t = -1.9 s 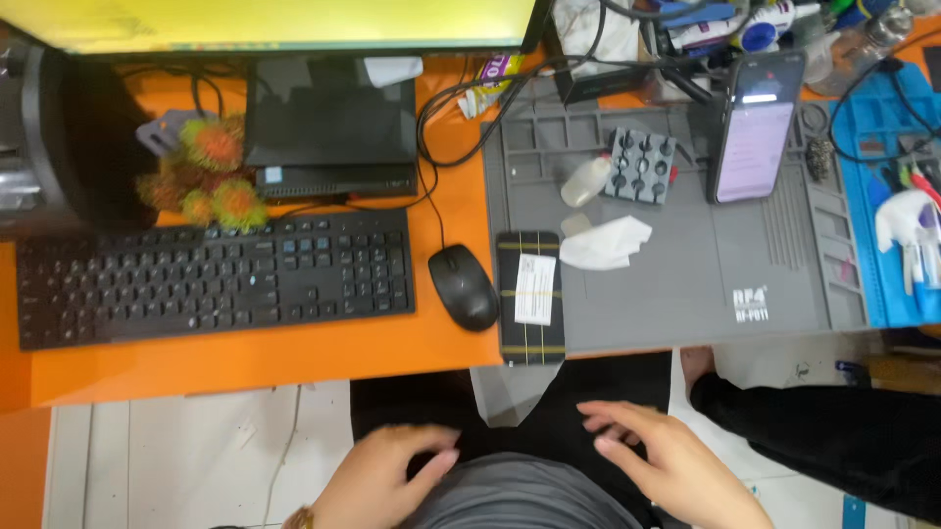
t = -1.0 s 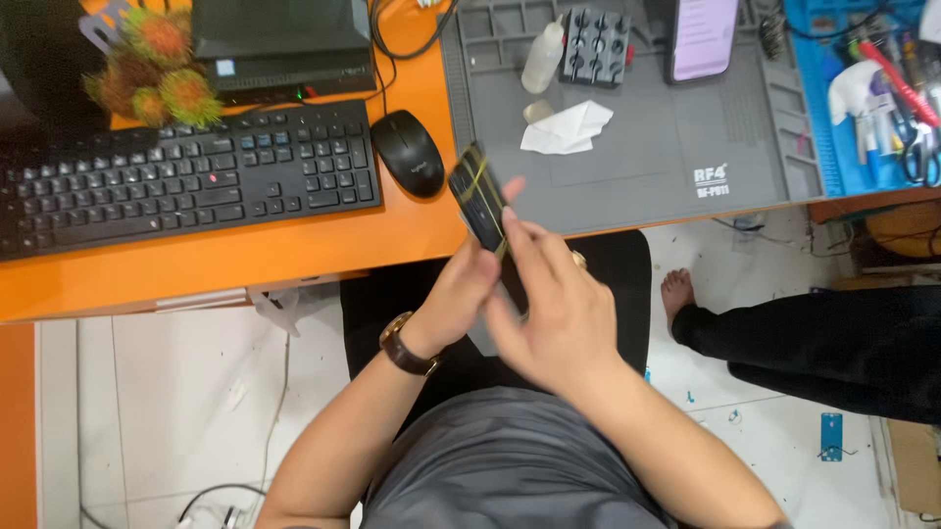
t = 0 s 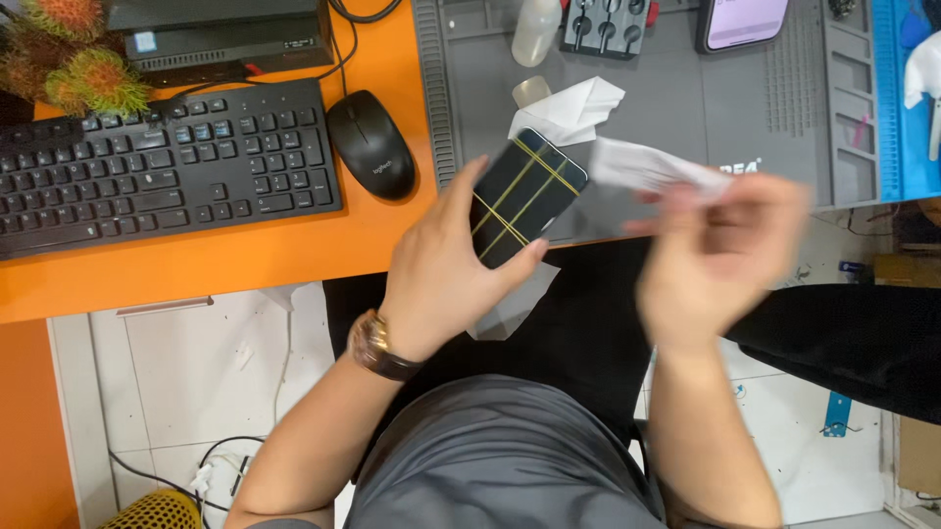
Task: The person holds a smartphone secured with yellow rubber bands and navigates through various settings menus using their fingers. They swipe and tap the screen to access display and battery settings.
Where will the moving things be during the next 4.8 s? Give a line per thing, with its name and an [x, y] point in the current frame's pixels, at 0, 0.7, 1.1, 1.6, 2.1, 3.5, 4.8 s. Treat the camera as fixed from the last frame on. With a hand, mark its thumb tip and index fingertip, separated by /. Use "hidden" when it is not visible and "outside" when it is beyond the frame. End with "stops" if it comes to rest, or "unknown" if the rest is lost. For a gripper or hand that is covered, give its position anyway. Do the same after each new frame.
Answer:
black smartphone with yellow rubber bands: [525, 200] [535, 202] [527, 223] [521, 227] [525, 225] [499, 249] [509, 312]
folded white printed paper slip: [662, 172] [573, 207] [608, 199] [564, 205] [539, 224] hidden hidden
left hand: [540, 247]/[485, 158] [515, 209]/[517, 140] [503, 213]/[510, 207] [528, 194]/[493, 197] [525, 189]/[496, 195] [492, 281]/[526, 226] [462, 327]/[575, 272]
right hand: [683, 180]/[721, 199] [597, 192]/[597, 185] [631, 182]/[629, 173] [581, 193]/[586, 174] [556, 204]/[551, 198] [644, 249]/[635, 246] [611, 317]/[603, 296]

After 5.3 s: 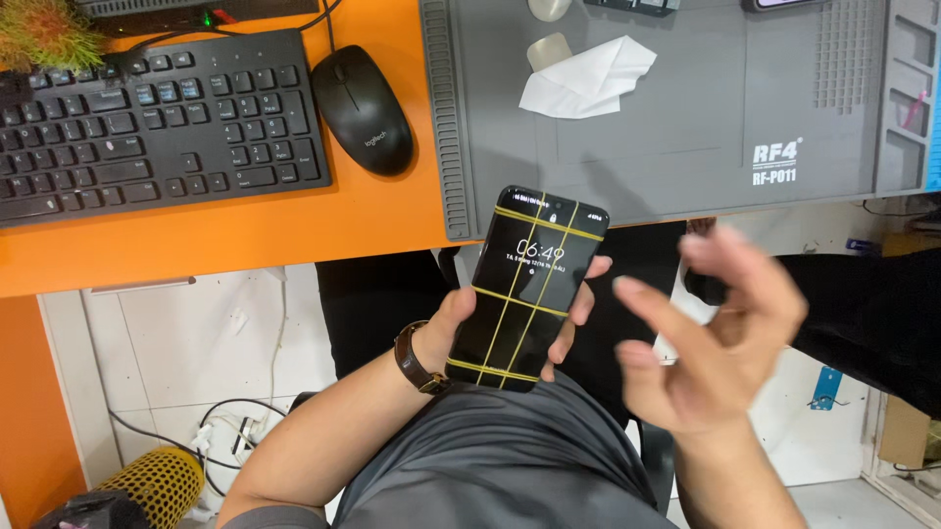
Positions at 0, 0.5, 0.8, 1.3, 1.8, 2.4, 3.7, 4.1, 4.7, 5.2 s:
black smartphone with yellow rubber bands: [526, 289] [539, 293] [535, 262] [567, 117] [511, 79] [538, 63] outside outside outside [671, 35]
left hand: [474, 296]/[603, 264] [483, 271]/[609, 276] [479, 247]/[602, 235] [492, 72]/[646, 65] [427, 139]/outside [452, 98]/outside outside outside outside outside/[702, 20]
right hand: [634, 346]/[628, 288] [678, 356]/[668, 231] [642, 291]/[646, 244] [621, 259]/[635, 209] [587, 223]/[616, 209] [573, 232]/[581, 231] outside outside [632, 192]/[653, 117] [636, 198]/[639, 82]

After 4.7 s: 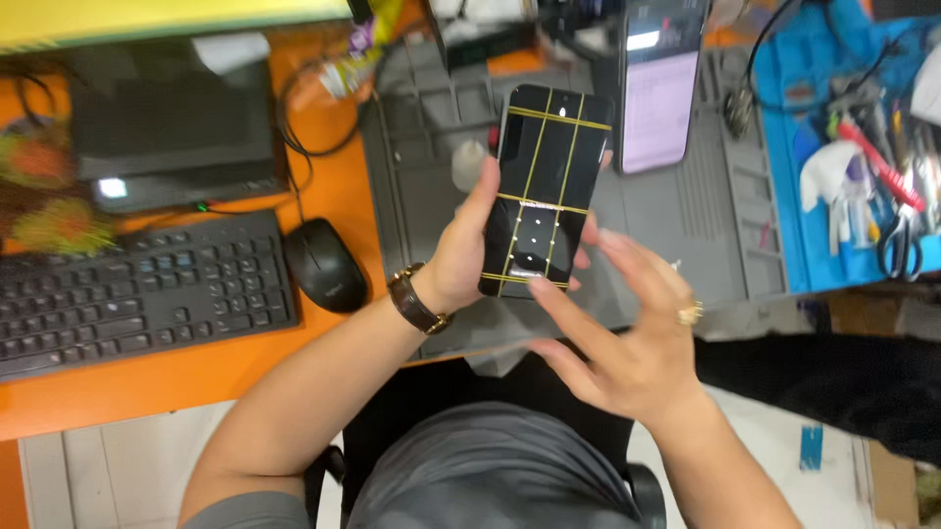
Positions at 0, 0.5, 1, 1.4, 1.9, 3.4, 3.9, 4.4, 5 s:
black smartphone with yellow rubber bands: [543, 194] [549, 219] [552, 225] [554, 231] [559, 257] [562, 256] [535, 251] [547, 251] [548, 251]
left hand: [487, 159]/[595, 170] [497, 186]/[571, 207] [500, 197]/[569, 215] [500, 203]/[603, 225] [517, 229]/[563, 229] [529, 229]/[583, 252] [494, 214]/[559, 223] [505, 214]/[580, 236] [507, 214]/[591, 248]
right hand: [532, 338]/[537, 286] [532, 347]/[527, 257] [562, 365]/[555, 269] [611, 328]/[622, 263] [595, 303]/[644, 197] [566, 278]/[607, 197] [585, 284]/[601, 232] [595, 267]/[611, 212] [602, 270]/[623, 218]

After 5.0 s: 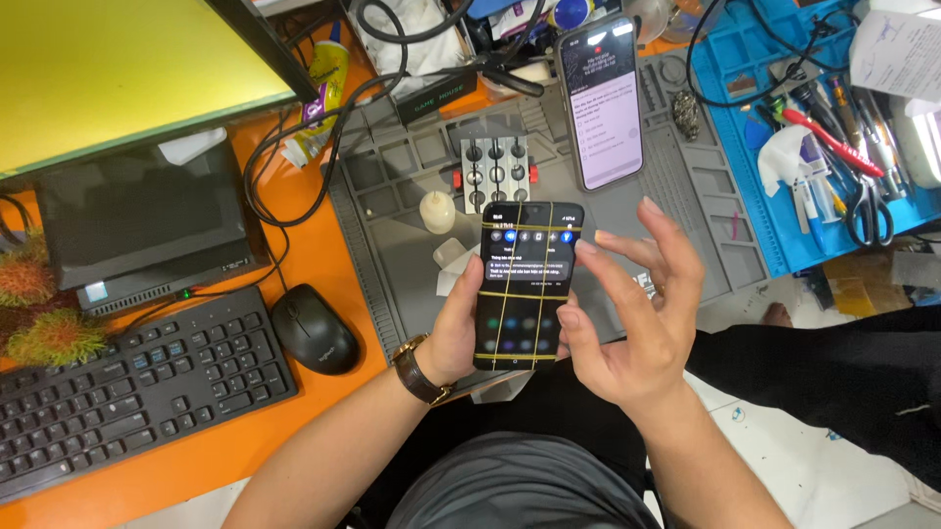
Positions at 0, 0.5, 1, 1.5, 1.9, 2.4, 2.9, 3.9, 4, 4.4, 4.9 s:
left hand: [479, 258]/[567, 276] [472, 239]/[544, 243] [477, 243]/[560, 263] [477, 242]/[564, 270] [477, 240]/[566, 268] [478, 242]/[562, 272] [494, 259]/[562, 270] [486, 251]/[553, 244] [487, 253]/[548, 247] [481, 247]/[583, 249] [488, 254]/[564, 265]
right hand: [575, 304]/[585, 251] [556, 295]/[572, 239] [549, 300]/[569, 222] [546, 300]/[557, 230] [552, 301]/[581, 221] [552, 303]/[572, 225] [537, 340]/[546, 239] [551, 338]/[552, 257] [545, 335]/[548, 258] [558, 342]/[547, 287] [572, 298]/[585, 237]

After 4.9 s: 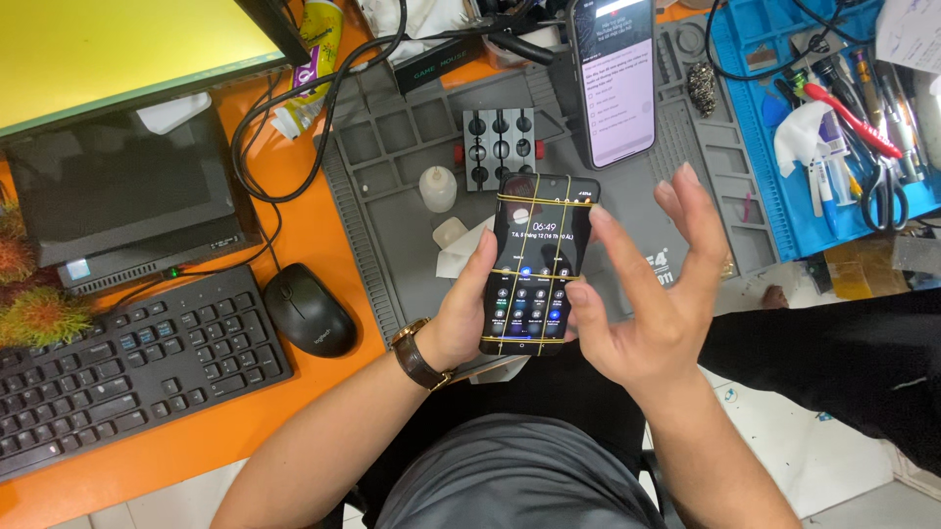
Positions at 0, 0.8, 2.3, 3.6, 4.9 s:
black smartphone with yellow rubber bands: [537, 266] [537, 262] [549, 276] [533, 260] [515, 241]
left hand: [491, 233]/[570, 246] [478, 231]/[585, 236] [511, 243]/[574, 260] [480, 232]/[588, 233] [455, 212]/[567, 209]
right hand: [582, 282]/[597, 216] [596, 274]/[626, 197] [572, 305]/[569, 206] [576, 353]/[559, 280] [521, 383]/[513, 327]

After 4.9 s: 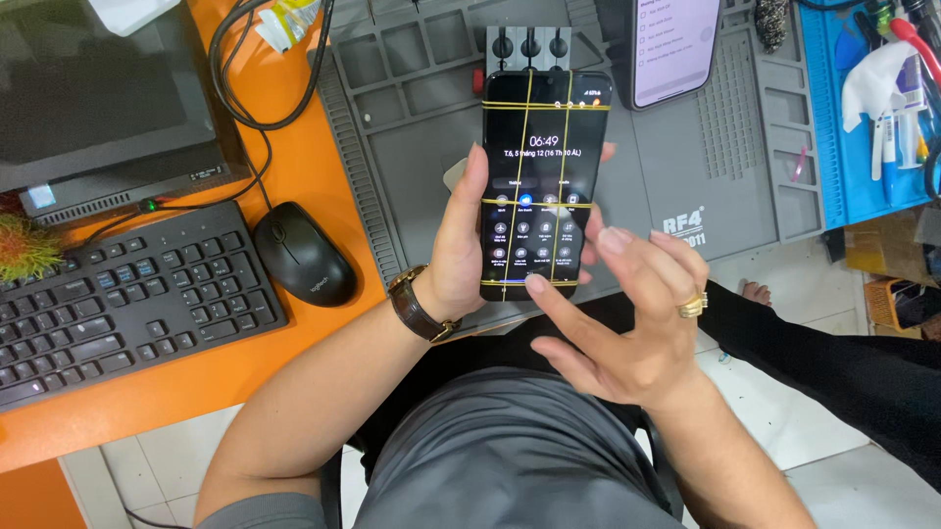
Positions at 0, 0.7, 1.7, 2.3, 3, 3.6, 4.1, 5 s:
black smartphone with yellow rubber bands: [541, 188] [546, 206] [555, 225] [560, 225] [555, 216] [540, 196] stops
left hand: [474, 149]/[604, 153] [490, 157]/[621, 181] [503, 175]/[630, 206] [507, 178]/[628, 216] [502, 167]/[625, 203] [476, 161]/[605, 173] [484, 168]/[605, 170] [471, 163]/[613, 176]
right hand: [538, 349]/[531, 286] [665, 257]/[658, 186] [675, 218]/[645, 164] [680, 238]/[641, 184] [672, 222]/[639, 175] [578, 384]/[538, 278] [549, 354]/[533, 286] [621, 336]/[602, 271]

